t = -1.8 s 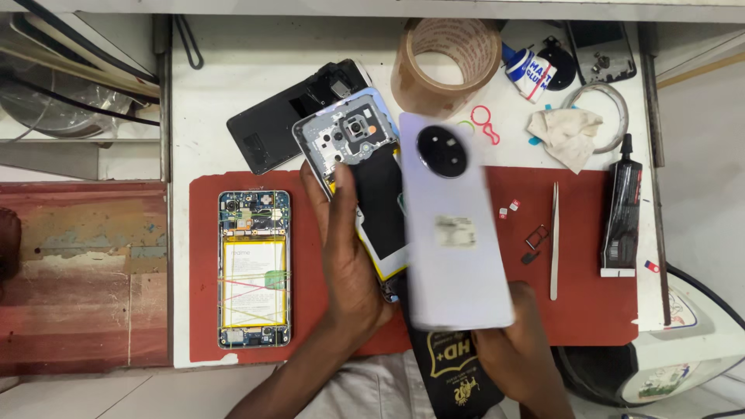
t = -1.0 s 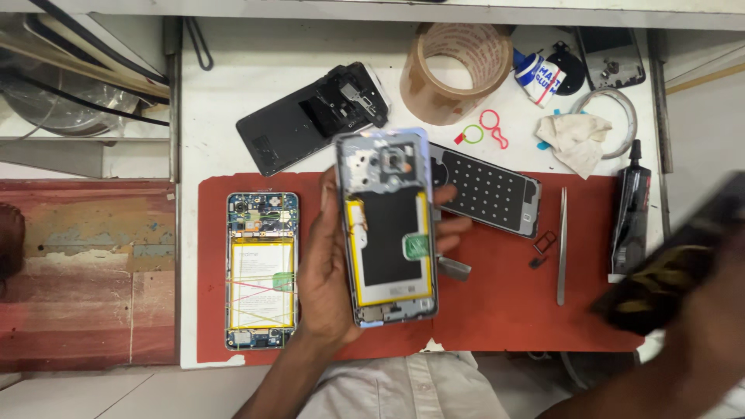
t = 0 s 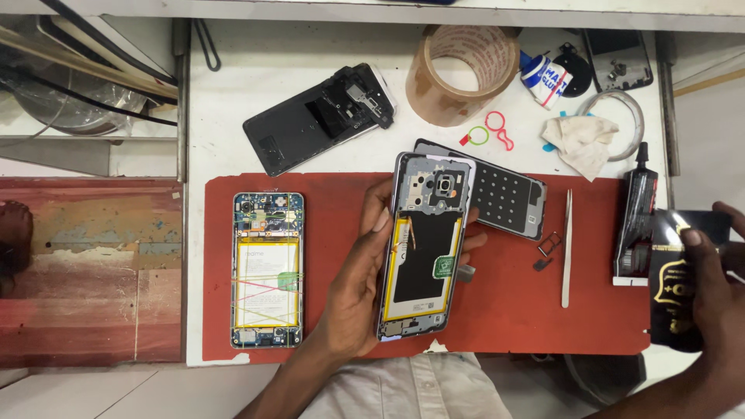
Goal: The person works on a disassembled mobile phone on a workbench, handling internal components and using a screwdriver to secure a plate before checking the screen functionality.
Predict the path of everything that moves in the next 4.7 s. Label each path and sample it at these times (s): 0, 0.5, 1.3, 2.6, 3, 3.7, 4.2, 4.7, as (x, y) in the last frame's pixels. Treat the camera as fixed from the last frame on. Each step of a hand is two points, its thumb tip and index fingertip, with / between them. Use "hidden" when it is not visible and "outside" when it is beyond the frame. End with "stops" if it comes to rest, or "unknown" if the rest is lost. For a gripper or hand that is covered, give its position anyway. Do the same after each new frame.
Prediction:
opened lavender phone with black-covered battery: (425, 247) (448, 250) (464, 246) (452, 234) stops
black card with gold HD+ logo: (682, 280) (677, 281) (666, 281) stops
left hand: (380, 217)/(416, 183) (408, 220)/(442, 183) (435, 226)/(445, 167) (430, 215)/(426, 156) (441, 215)/(434, 151) (427, 218)/(423, 157) (427, 215)/(421, 153) (424, 213)/(428, 158)
right hand: (685, 237)/(726, 218) (680, 236)/(726, 231) (460, 282)/(476, 241) (446, 286)/(456, 258) (447, 277)/(449, 262) (454, 274)/(451, 263) (450, 277)/(451, 262) (466, 278)/(461, 256)

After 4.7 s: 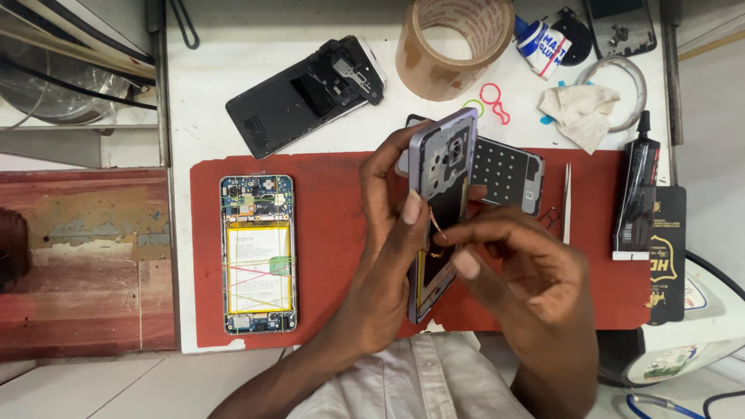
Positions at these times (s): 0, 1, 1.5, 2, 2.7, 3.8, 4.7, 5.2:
opened lavender phone with black-covered battery: (442, 213) (445, 200) (452, 219) (460, 229) (455, 225) stops
left hand: (410, 193)/(415, 134) (433, 205)/(423, 134) (417, 207)/(415, 140) (410, 201)/(432, 145) (414, 202)/(434, 136) (426, 216)/(424, 146) (428, 213)/(433, 139) (417, 205)/(429, 125)
right hand: (459, 260)/(453, 237) (442, 264)/(443, 256) (435, 262)/(497, 174) (438, 239)/(505, 149) (433, 256)/(500, 146) (439, 267)/(506, 146) (444, 258)/(491, 151) (425, 252)/(488, 145)

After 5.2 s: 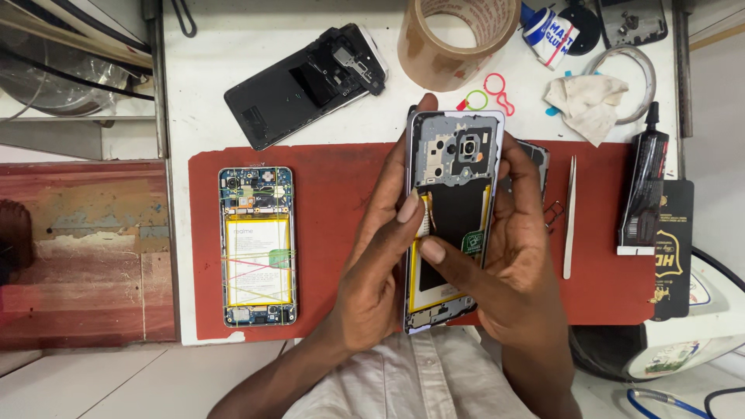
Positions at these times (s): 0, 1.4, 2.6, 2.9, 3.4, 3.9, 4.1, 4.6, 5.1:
opened lavender phone with black-covered battery: (453, 220) (464, 240) (482, 252) (478, 238) (473, 240) (428, 248) (389, 237) (317, 226) (304, 218)
lavender phone back cover with gray dotted inside: (533, 159) (533, 159) (533, 159) (533, 159) (533, 159) (533, 159) (533, 159) (488, 161) (358, 192)
left hand: (416, 198)/(429, 116) (465, 249)/(431, 116) (458, 261)/(450, 123) (455, 248)/(455, 116) (427, 268)/(445, 131) (419, 237)/(416, 160) (379, 225)/(361, 154) (279, 205)/(246, 121) (266, 194)/(191, 96)
right hand: (424, 246)/(491, 136) (479, 231)/(519, 150) (491, 228)/(513, 150) (466, 257)/(510, 148) (453, 260)/(509, 141) (447, 263)/(464, 166) (517, 211)/(578, 137) (512, 212)/(519, 198) (414, 222)/(441, 204)

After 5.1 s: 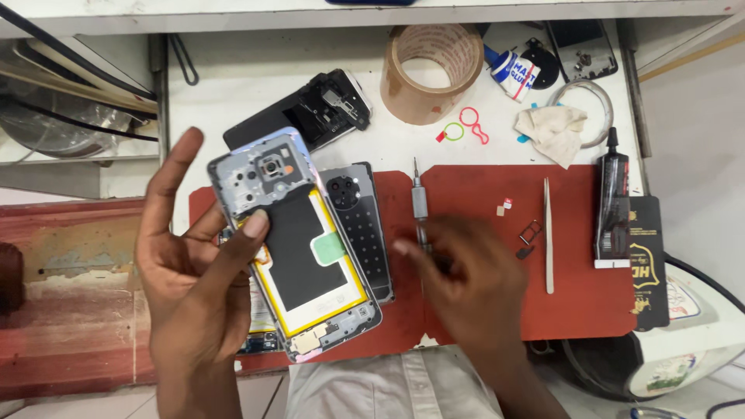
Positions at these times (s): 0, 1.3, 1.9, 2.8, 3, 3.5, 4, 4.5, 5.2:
opened lavender phone with black-covered battery: (296, 244) (436, 247) (443, 241) stops
gray precision screwdriver: (419, 206) (618, 271) (568, 207) (533, 176) (534, 175) (506, 178) (481, 183) (497, 184) (506, 178)
left hand: (261, 223)/(194, 139) (437, 235)/(413, 150) (443, 235)/(443, 184) (453, 249)/(443, 173) (448, 248)/(445, 187) (440, 252)/(422, 173) (440, 252)/(421, 176) (442, 256)/(423, 177) (443, 250)/(407, 169)
right hand: (399, 246)/(423, 228) (573, 278)/(599, 275) (574, 210)/(577, 203) (540, 186)/(590, 145) (521, 186)/(582, 140) (502, 194)/(527, 151) (526, 233)/(491, 171) (524, 210)/(505, 152) (538, 208)/(511, 141)

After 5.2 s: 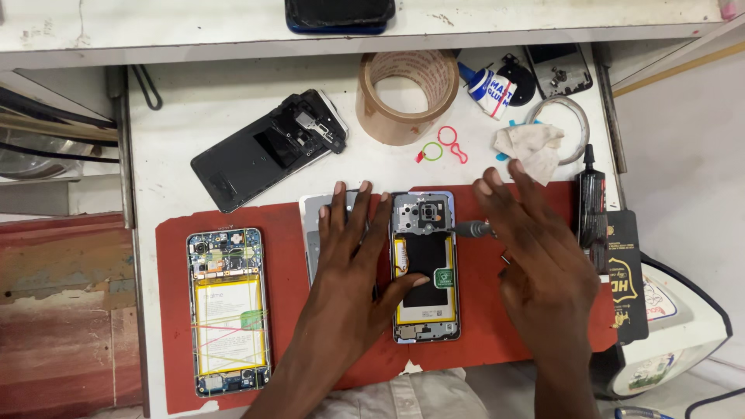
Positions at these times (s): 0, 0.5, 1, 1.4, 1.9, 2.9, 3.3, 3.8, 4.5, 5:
gray precision screwdriver: (476, 229) (475, 228) (475, 229) (501, 219) (474, 214) (505, 218) (494, 210) (466, 212) (448, 231) (448, 232)
left hand: (423, 278)/(384, 199) (420, 275)/(390, 195) (415, 278)/(392, 198) (419, 272)/(396, 202) (373, 258)/(376, 248) (414, 268)/(402, 237) (379, 269)/(374, 256) (358, 282)/(341, 271) (410, 279)/(394, 208) (411, 284)/(394, 202)
right hand: (514, 236)/(483, 177) (492, 240)/(484, 185) (491, 243)/(490, 183) (494, 228)/(535, 166) (476, 226)/(523, 160) (504, 228)/(537, 168) (493, 221)/(533, 156) (478, 229)/(489, 163) (479, 240)/(456, 193) (486, 238)/(459, 189)

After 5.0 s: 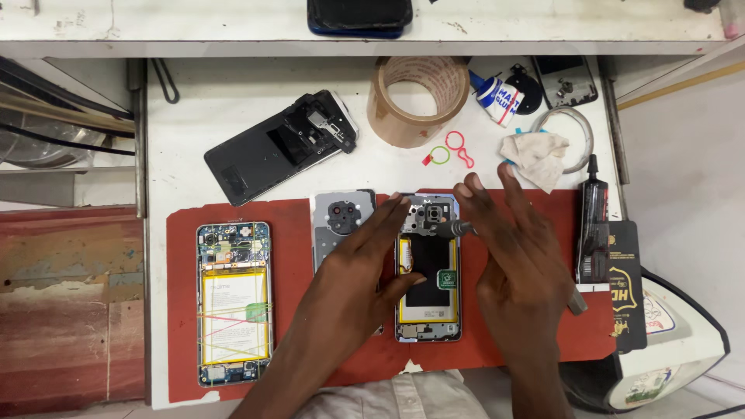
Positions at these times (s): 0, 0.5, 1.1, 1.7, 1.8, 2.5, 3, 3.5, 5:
gray precision screwdriver: (459, 229) (466, 231) (439, 215) (418, 221) (410, 225) (420, 216) (421, 218) (472, 200) (415, 213)
left hand: (419, 280)/(406, 199) (420, 263)/(413, 224) (359, 273)/(361, 264) (409, 276)/(392, 211) (412, 277)/(395, 206) (403, 280)/(399, 211) (407, 281)/(401, 219) (366, 269)/(376, 246) (393, 267)/(390, 211)
right hand: (495, 237)/(473, 187) (470, 232)/(494, 181) (453, 225)/(462, 164) (442, 231)/(422, 181) (429, 233)/(410, 190) (443, 233)/(425, 183) (425, 232)/(427, 174) (470, 206)/(509, 146) (436, 211)/(401, 159)

